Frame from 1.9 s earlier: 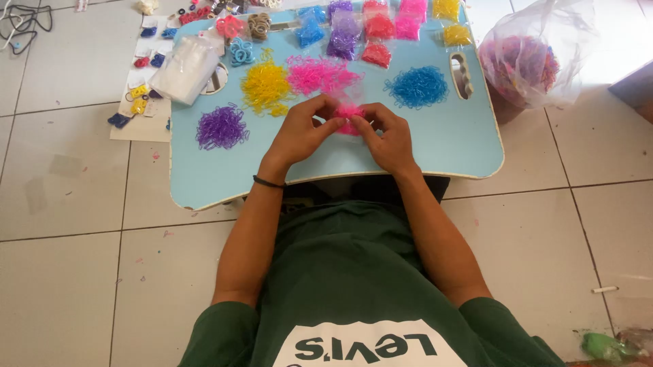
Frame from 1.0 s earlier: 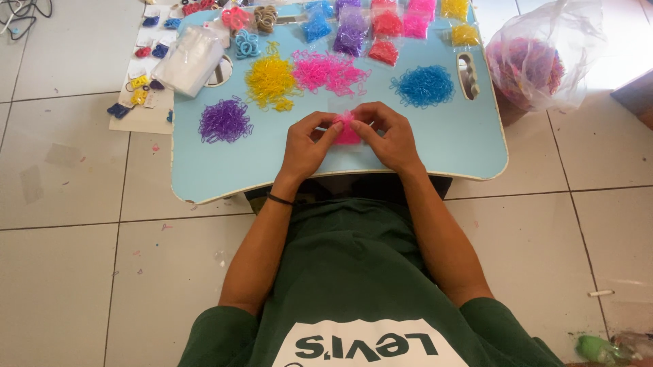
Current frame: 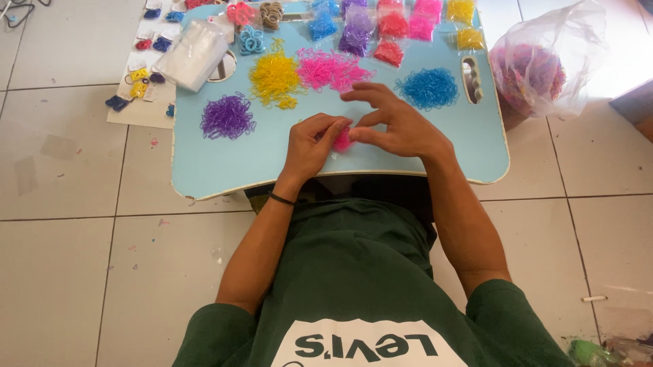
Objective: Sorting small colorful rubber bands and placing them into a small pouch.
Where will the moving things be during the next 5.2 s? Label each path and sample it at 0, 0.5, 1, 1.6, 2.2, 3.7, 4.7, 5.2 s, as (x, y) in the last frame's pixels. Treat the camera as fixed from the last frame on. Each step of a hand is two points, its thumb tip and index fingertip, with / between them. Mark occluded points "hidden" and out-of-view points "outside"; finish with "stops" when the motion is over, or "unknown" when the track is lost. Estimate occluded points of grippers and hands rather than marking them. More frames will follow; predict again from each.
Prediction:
small clear pouch of pink rubber bands: (343, 139) (338, 129) (339, 117) (329, 109) (330, 113) (308, 101) (328, 111) (337, 114)
left hand: (343, 120)/(351, 121) (346, 128)/(345, 104) (340, 128)/(335, 108) (334, 121)/(325, 103) (338, 126)/(326, 109) (319, 109)/(303, 96) (333, 120)/(326, 110) (339, 126)/(332, 112)
right hand: (347, 136)/(354, 139) (358, 109)/(347, 113) (346, 102)/(345, 105) (345, 72)/(347, 72) (344, 45)/(335, 46) (343, 112)/(345, 111) (360, 71)/(358, 70) (340, 90)/(332, 91)

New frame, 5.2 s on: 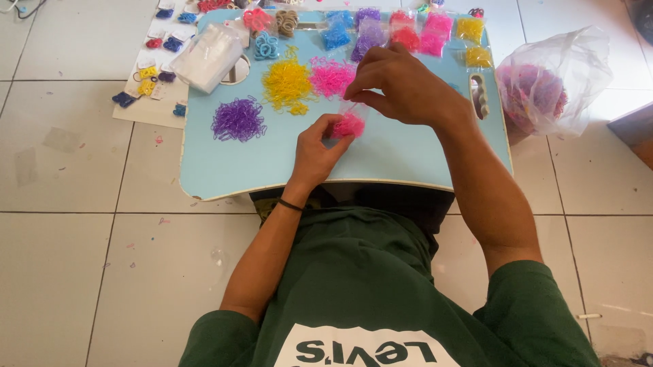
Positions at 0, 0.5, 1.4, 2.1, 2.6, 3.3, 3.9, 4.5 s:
left hand: (350, 136)/(344, 123) (353, 137)/(351, 119) (350, 131)/(345, 122) (344, 127)/(340, 118) (344, 125)/(344, 121) (343, 125)/(337, 111) (344, 126)/(337, 110) (347, 130)/(343, 116)
right hand: (355, 102)/(348, 102) (344, 119)/(360, 125) (347, 110)/(352, 119) (351, 124)/(351, 116) (351, 125)/(351, 121) (369, 98)/(369, 91) (370, 85)/(369, 86) (359, 95)/(356, 94)

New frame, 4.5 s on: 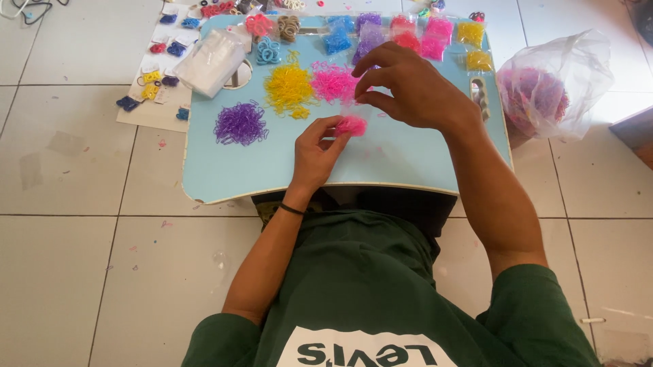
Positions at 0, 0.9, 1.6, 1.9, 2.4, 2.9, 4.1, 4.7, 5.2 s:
small clear pouch of pink rubber bands: (351, 125) (354, 129) (354, 130) (348, 125) (336, 117) (335, 118) (340, 119) (352, 128) (346, 123)
left hand: (348, 134)/(345, 120) (351, 137)/(348, 123) (351, 138)/(347, 123) (344, 134)/(339, 121) (334, 126)/(326, 112) (333, 126)/(326, 114) (336, 127)/(329, 115) (349, 137)/(345, 125) (343, 132)/(337, 119)
right hand: (360, 99)/(357, 98) (376, 122)/(361, 125) (379, 111)/(358, 114) (389, 83)/(376, 67) (377, 132)/(361, 115) (374, 135)/(358, 122) (372, 145)/(370, 150) (370, 98)/(362, 100) (386, 161)/(374, 147)

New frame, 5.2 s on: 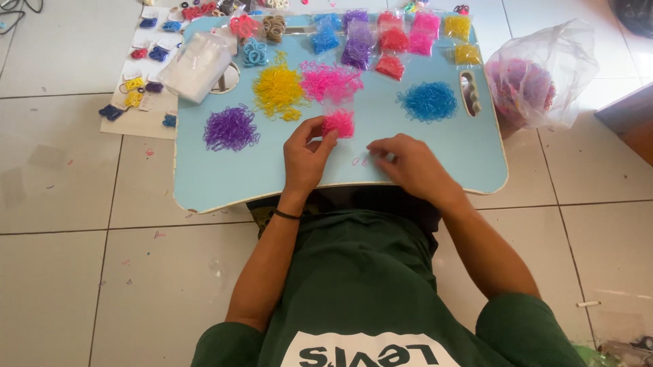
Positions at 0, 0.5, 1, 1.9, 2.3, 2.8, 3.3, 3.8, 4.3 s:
small clear pouch of pink rubber bands: (339, 123) (336, 123) (344, 128) (340, 125) (351, 143) (349, 153) (352, 159) (352, 155) (358, 153)
left hand: (336, 133)/(329, 120) (333, 132)/(326, 119) (339, 136)/(335, 124) (338, 135)/(332, 120) (350, 138)/(345, 124) (340, 133)/(341, 132) (344, 136)/(346, 138) (345, 137)/(344, 134) (346, 141)/(349, 142)
right hand: (380, 160)/(368, 146) (367, 154)/(360, 152) (380, 95)/(377, 84) (372, 167)/(371, 157) (357, 130)/(359, 124) (359, 137)/(361, 134) (363, 138)/(361, 140) (364, 139)/(365, 135) (385, 134)/(375, 129)

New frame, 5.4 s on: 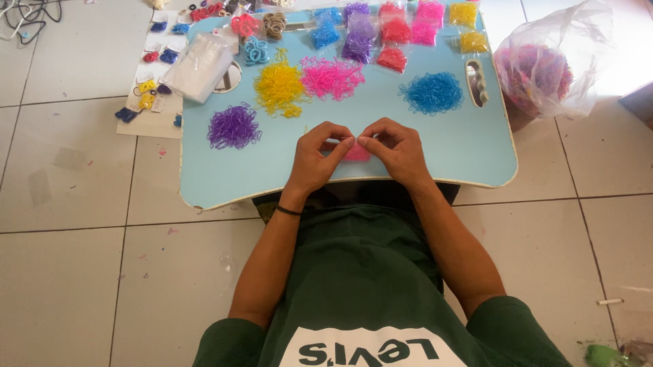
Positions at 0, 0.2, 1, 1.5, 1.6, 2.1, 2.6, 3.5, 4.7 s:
small clear pouch of pink rubber bands: (356, 151) (353, 149) (349, 147) (354, 145) (354, 145) (368, 134) (357, 119) (431, 22) hidden
small clear pouch of red rubber bands: (392, 58) (392, 58) (392, 58) (392, 58) (392, 58) (392, 58) (392, 58) (392, 58) (396, 40)
left hand: (353, 139)/(352, 137) (348, 137)/(347, 136) (355, 140)/(353, 139) (346, 134)/(346, 135) (344, 132)/(343, 133) (323, 124)/(326, 128) (357, 146)/(348, 118) (340, 132)/(346, 131) (340, 133)/(348, 133)
right hand: (361, 140)/(362, 139) (362, 138)/(363, 137) (363, 141)/(364, 140) (370, 135)/(371, 137) (370, 134)/(371, 136) (388, 125)/(385, 129) (351, 132)/(352, 131) (452, 10)/(453, 8) (397, 50)/(413, 38)

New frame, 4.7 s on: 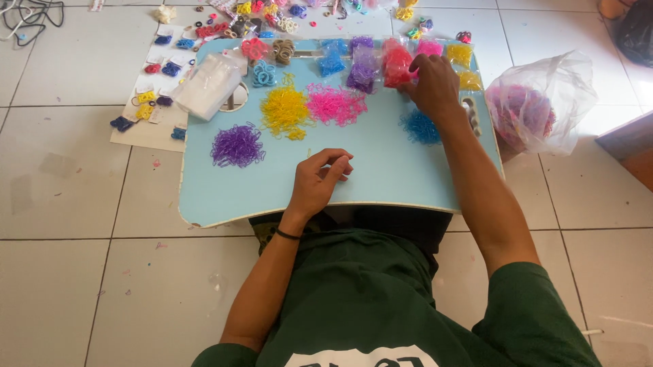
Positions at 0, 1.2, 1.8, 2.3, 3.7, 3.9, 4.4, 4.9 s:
right hand: (398, 82)/(413, 72) (402, 43)/(387, 24) (402, 35)/(390, 20) (397, 32)/(387, 6) (415, 35)/(410, 28) (403, 86)/(402, 82) (379, 78)/(379, 72) (382, 61)/(380, 52)

